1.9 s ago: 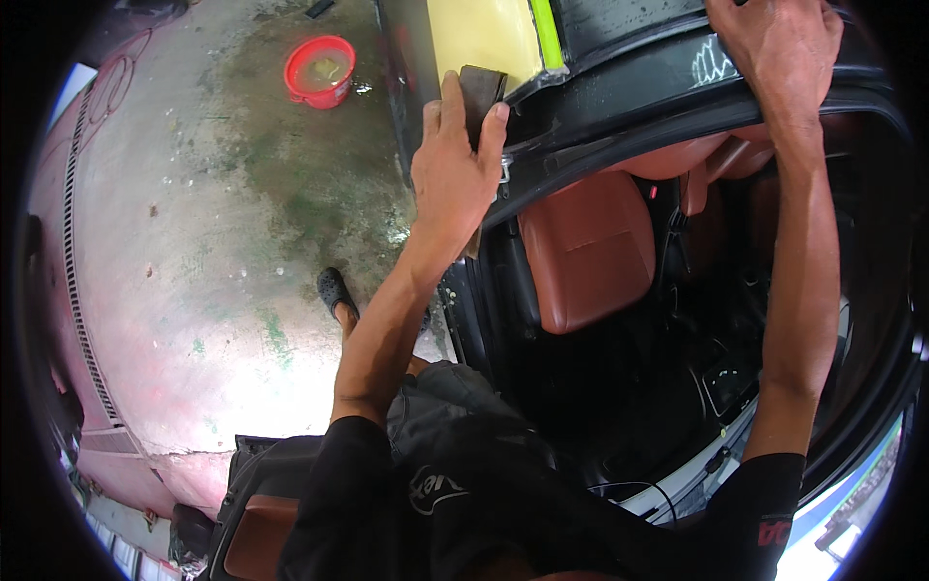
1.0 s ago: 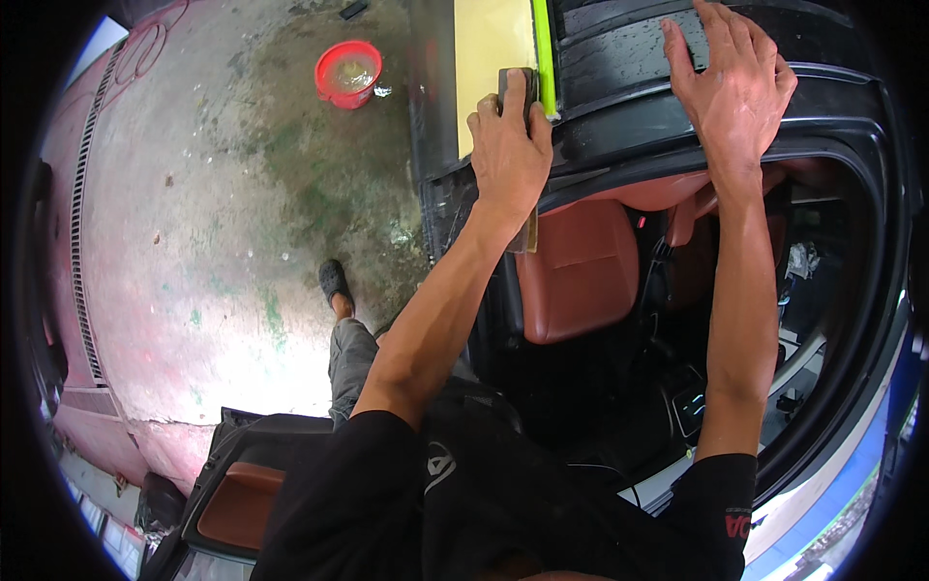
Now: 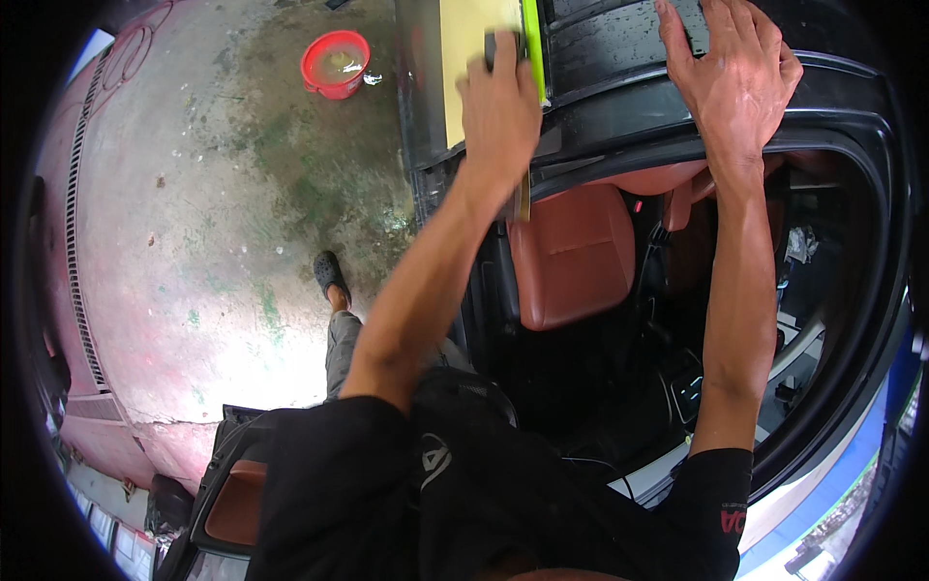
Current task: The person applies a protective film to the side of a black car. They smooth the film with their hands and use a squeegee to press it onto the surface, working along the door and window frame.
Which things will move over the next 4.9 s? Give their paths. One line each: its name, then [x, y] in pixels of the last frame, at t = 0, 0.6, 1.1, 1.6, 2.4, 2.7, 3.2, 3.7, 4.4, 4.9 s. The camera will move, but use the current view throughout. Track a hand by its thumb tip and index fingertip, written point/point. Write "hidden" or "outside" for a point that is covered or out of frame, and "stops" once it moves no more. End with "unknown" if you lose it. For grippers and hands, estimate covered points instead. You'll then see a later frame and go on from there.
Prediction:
long dark sanding block: [508, 125] [494, 59] outside [469, 89] [377, 133] [383, 136] [454, 144] [496, 149] [458, 157] [437, 95]
left hand: [524, 65]/[503, 31] [513, 16]/outside outside [493, 38]/[470, 12] [410, 75]/[390, 39] [417, 74]/[394, 34] [485, 83]/[457, 47] [519, 100]/[497, 61] [481, 90]/[485, 75] [508, 117]/[518, 73]

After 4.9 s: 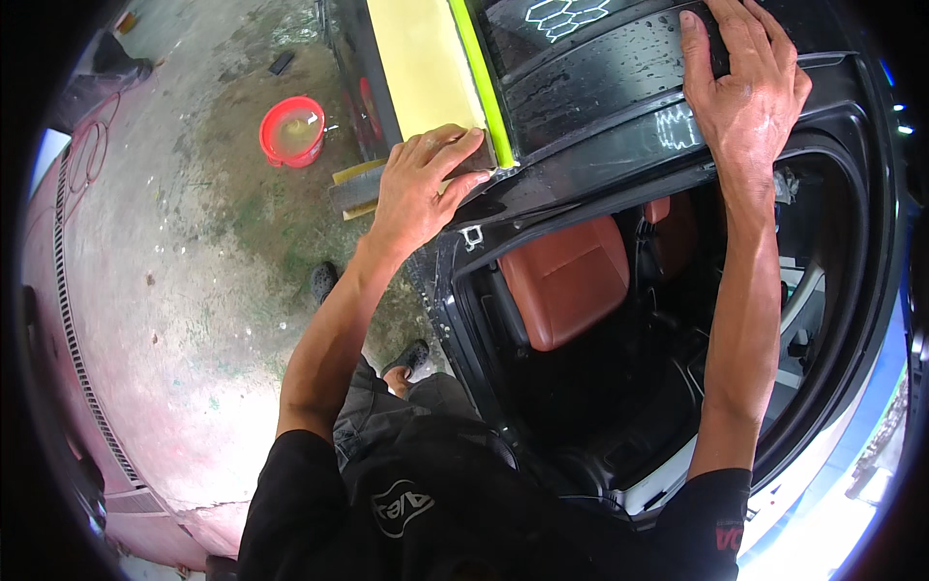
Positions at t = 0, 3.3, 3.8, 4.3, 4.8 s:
long dark sanding block: [406, 174] [412, 194] [405, 186] [388, 137] [366, 46]
left hand: [480, 179]/[480, 135] [482, 172]/[493, 137] [480, 172]/[492, 136] [464, 129]/[471, 90] [439, 39]/[445, 4]

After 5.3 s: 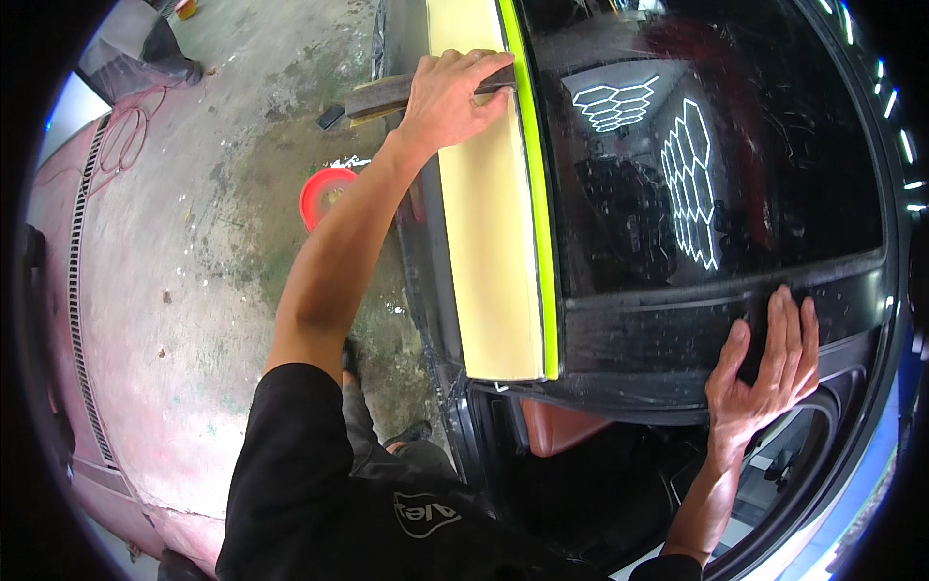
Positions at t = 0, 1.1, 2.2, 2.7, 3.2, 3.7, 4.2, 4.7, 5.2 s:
long dark sanding block: [428, 89] [452, 243] [469, 361] [468, 372] [460, 324] [459, 298] [443, 209] [433, 87] [430, 5]
left hand: [502, 91]/[509, 60] [521, 246]/[530, 207] [527, 359]/[537, 338] [527, 365]/[540, 348] [530, 318]/[541, 291] [527, 296]/[533, 263] [518, 206]/[524, 168] [502, 81]/[506, 50] outside
right hand: [749, 319]/[775, 295] [752, 305]/[776, 284] [769, 308]/[796, 294] unknown

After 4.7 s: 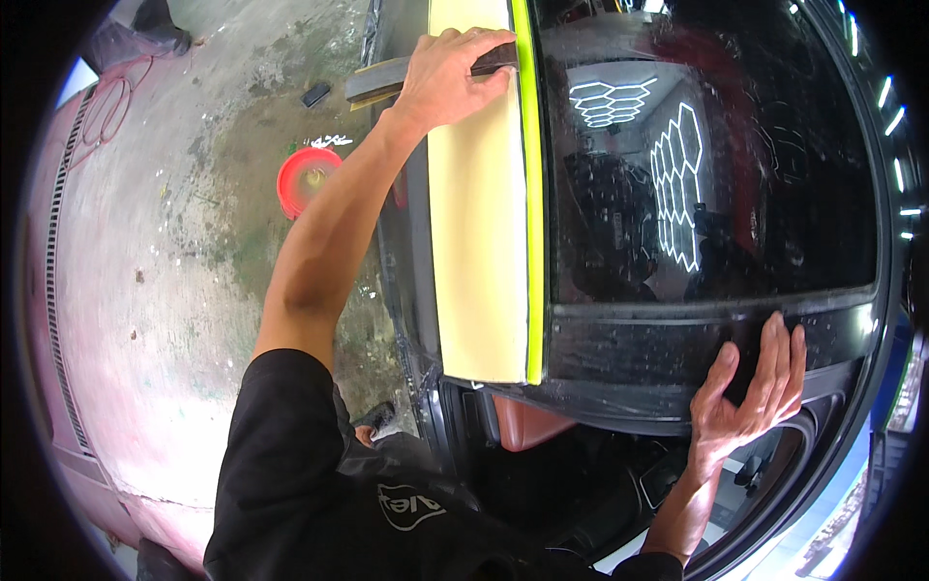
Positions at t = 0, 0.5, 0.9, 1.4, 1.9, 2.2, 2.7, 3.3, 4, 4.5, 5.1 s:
long dark sanding block: [430, 71] outside [435, 65] [446, 278] [450, 360] [456, 350] [474, 368] [504, 353] [498, 228] [502, 152] [491, 22]
left hand: [503, 72]/[511, 39] outside [510, 58]/[514, 24] [515, 283]/[527, 247] [512, 365]/[525, 344] [517, 358]/[525, 333] [510, 340]/[494, 302] [528, 303]/[520, 275] [521, 164]/[506, 133] [521, 98]/[512, 69] outside
right hand: [737, 344]/[769, 321] [743, 379]/[769, 352] [743, 355]/[775, 332] [739, 313]/[770, 296] [740, 306]/[777, 284] [744, 308]/[785, 285] [735, 305]/[774, 285] [734, 311]/[769, 291] [728, 324]/[761, 308] [720, 359]/[754, 339] [718, 381]/[748, 358]

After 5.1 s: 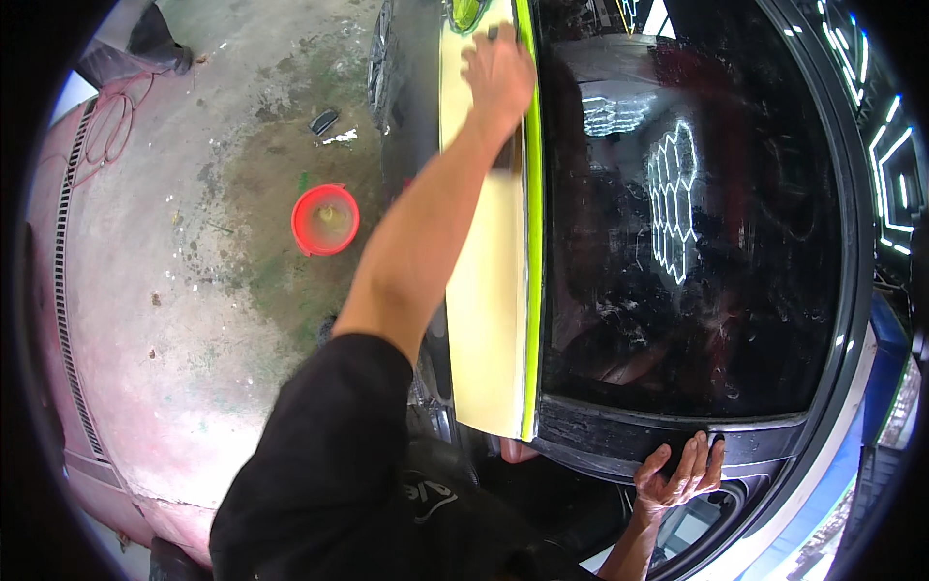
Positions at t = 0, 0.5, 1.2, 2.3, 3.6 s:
long dark sanding block: [504, 102] [504, 54] [504, 59] [333, 313] [332, 256]
left hand: [520, 51]/[509, 35] [518, 13]/outside [518, 17]/outside [321, 265]/[325, 261] [336, 228]/[341, 230]
right hand: [669, 449]/[693, 438] [670, 453]/[693, 442] [672, 452]/[695, 442] [390, 362]/[400, 348] [346, 236]/[347, 240]

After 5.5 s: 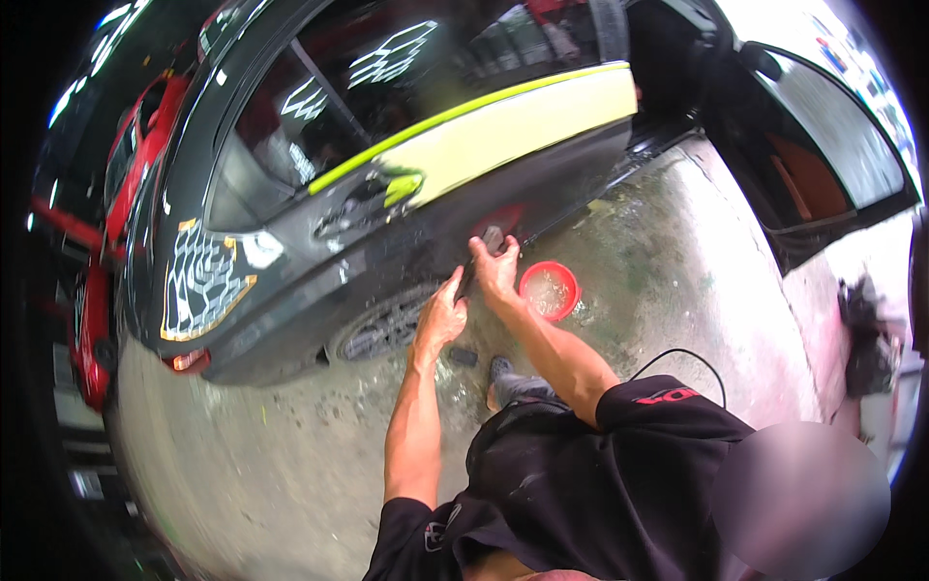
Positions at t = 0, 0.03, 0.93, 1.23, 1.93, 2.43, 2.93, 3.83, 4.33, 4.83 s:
long dark sanding block: [475, 264] [474, 260] [415, 197] [400, 181] [437, 165] [545, 122] [535, 126] [589, 110] [590, 111] [508, 138]
left hand: [461, 301]/[457, 269] [458, 295]/[455, 262] [383, 227]/[394, 192] [337, 201]/[345, 174] [332, 204]/[342, 187] [317, 222]/[325, 210] [327, 220]/[332, 208] [323, 236]/[332, 219] [323, 238]/[332, 222] [337, 220]/[344, 206]
right hand: [471, 245]/[506, 240] [466, 242]/[503, 236] [415, 179]/[460, 182] [407, 153]/[450, 155] [449, 136]/[484, 137] [562, 97]/[584, 101] [548, 101]/[574, 104] [602, 88]/[622, 93] [602, 87]/[623, 93] [522, 108]/[554, 109]

